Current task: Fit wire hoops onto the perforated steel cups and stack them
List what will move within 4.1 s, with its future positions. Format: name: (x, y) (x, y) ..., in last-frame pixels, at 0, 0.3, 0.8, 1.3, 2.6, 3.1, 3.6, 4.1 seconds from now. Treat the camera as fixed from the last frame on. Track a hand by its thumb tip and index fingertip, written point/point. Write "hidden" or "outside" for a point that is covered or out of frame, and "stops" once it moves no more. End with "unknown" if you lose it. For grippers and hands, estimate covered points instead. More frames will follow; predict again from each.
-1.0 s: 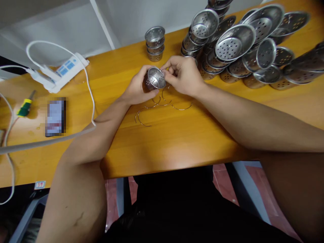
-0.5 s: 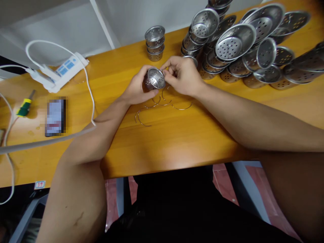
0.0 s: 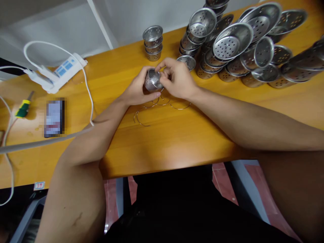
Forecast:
perforated steel cup: (153, 80) (153, 81) (149, 80) (149, 80) (149, 78) (147, 74) (149, 74) (178, 51)
thin wire hoop: (156, 77) (156, 77) (152, 79) (154, 79) (153, 78) (150, 74) (152, 72) hidden
left hand: (157, 99)/(156, 71) (157, 102)/(156, 72) (160, 93)/(156, 78) (159, 96)/(155, 77) (158, 94)/(154, 76) (159, 86)/(151, 66) (158, 90)/(152, 63) (156, 92)/(153, 63)
right hand: (150, 80)/(156, 76) (151, 80)/(155, 78) (154, 88)/(155, 84) (152, 86)/(162, 82) (150, 82)/(159, 82) (149, 83)/(155, 74) (146, 91)/(147, 78) (180, 70)/(174, 30)

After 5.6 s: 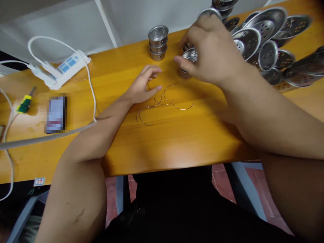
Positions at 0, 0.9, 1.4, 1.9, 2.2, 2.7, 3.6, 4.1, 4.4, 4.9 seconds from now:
perforated steel cup: (158, 35) (150, 51) (143, 55) (153, 40) (153, 46) (151, 44) (161, 65) stops
perforated steel cup: (158, 48) (150, 63) (141, 67) (148, 55) (149, 61) (146, 64) (140, 60) (143, 62) (145, 63) (147, 65)
perforated steel cup: (158, 56) (150, 70) (140, 73) (131, 67) (124, 68) stops
thin wire hoop: (184, 109) (184, 109) (184, 109) (184, 109) (184, 109) (184, 109) (184, 109) (177, 113) (169, 120) (152, 124)
left hand: (160, 91)/(161, 73) (154, 76)/(145, 48) (150, 74)/(142, 60) (142, 70)/(129, 60) (149, 74)/(136, 52) (152, 73)/(144, 55) (149, 70)/(140, 51) (153, 71)/(143, 52) (157, 72)/(144, 54) (155, 74)/(146, 57)
right hand: (177, 63)/(176, 49) (152, 62)/(153, 57) (141, 73)/(153, 65) (141, 85)/(149, 78) (149, 55)/(156, 59) (141, 52)/(144, 52) (152, 72)/(157, 67) (167, 115)/(171, 112) (160, 115)/(149, 107) (160, 119)/(151, 110)

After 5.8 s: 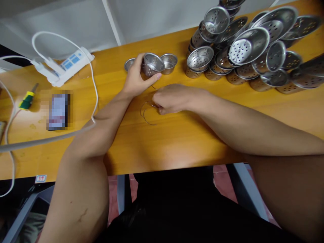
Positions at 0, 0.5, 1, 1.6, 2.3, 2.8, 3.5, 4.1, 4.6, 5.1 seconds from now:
perforated steel cup: (152, 65) (154, 65) (152, 64) (152, 66) (153, 68) (153, 67) (156, 68) (156, 71) (153, 70) (152, 70)
thin wire hoop: (153, 104) (158, 96) (162, 54) (160, 57) (156, 56) (160, 57) (160, 58) (159, 65) (157, 66) (154, 66)
thin wire hoop: (159, 114) (161, 108) stops
left hand: (161, 74)/(152, 57) (159, 79)/(153, 56) (157, 76)/(150, 51) (157, 76)/(151, 54) (163, 78)/(154, 53) (159, 78)/(156, 56) (161, 76)/(158, 59) (165, 88)/(159, 62) (163, 75)/(159, 67) unknown
right hand: (163, 108)/(162, 109) (169, 97)/(163, 98) (162, 60)/(163, 61) (162, 60)/(159, 63) (148, 62)/(151, 60) (160, 62)/(158, 61) (153, 62)/(156, 64) (154, 68)/(155, 66) (151, 74)/(160, 69) (147, 70)/(162, 62)

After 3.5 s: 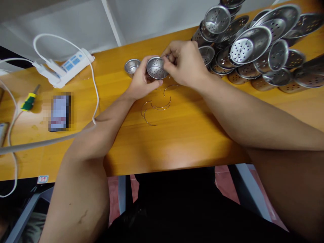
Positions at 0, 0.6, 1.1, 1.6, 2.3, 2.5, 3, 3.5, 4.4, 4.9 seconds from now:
perforated steel cup: (157, 69) (157, 72) (153, 70) (153, 70) (153, 71) (152, 70) (149, 64) (156, 56) hidden hidden
thin wire hoop: (160, 59) (160, 66) (157, 67) (155, 67) (154, 69) (154, 68) (151, 64) hidden hidden hidden
left hand: (162, 77)/(158, 59) (166, 88)/(159, 62) (164, 76)/(159, 68) unknown
right hand: (154, 63)/(157, 64) (154, 69)/(156, 67) (152, 75)/(160, 70) (147, 71)/(162, 63) (148, 76)/(160, 70) (150, 74)/(159, 64) (152, 77)/(151, 73) (155, 73)/(153, 57) unknown

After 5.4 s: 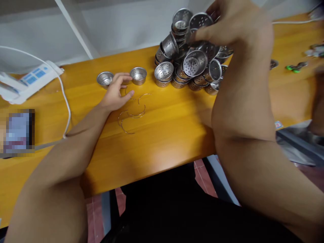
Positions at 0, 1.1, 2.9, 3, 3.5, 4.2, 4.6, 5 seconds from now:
perforated steel cup: (105, 80) (105, 80) (121, 79) (121, 79) (121, 79) (123, 79) (125, 81) (125, 82)
thin wire hoop: hidden hidden (134, 103) (132, 108) (129, 107) (131, 70) (128, 73) (128, 73)
left hand: (135, 94)/(132, 80) (117, 78)/(108, 66) (132, 88)/(118, 71) (132, 89)/(119, 71) (131, 89)/(119, 70) (132, 88)/(122, 72) (130, 96)/(126, 74) (137, 92)/(125, 75)

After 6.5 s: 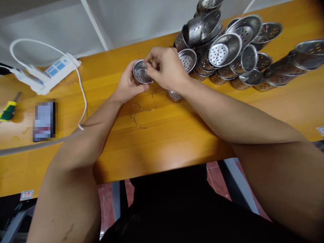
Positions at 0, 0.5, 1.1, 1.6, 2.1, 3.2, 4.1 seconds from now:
thin wire hoop: (144, 63) (146, 61) (146, 61) (147, 63) (144, 70) (143, 73) (142, 73)
left hand: (148, 90)/(143, 65) (144, 89)/(142, 63) (145, 86)/(142, 62) (142, 87)/(144, 65) (154, 85)/(146, 73) (151, 89)/(144, 75) (152, 87)/(143, 75)
right hand: (142, 68)/(140, 67) (149, 63)/(145, 65) (140, 68)/(147, 66) (150, 65)/(145, 67) (145, 71)/(142, 70) (132, 79)/(148, 74) (134, 79)/(147, 76)

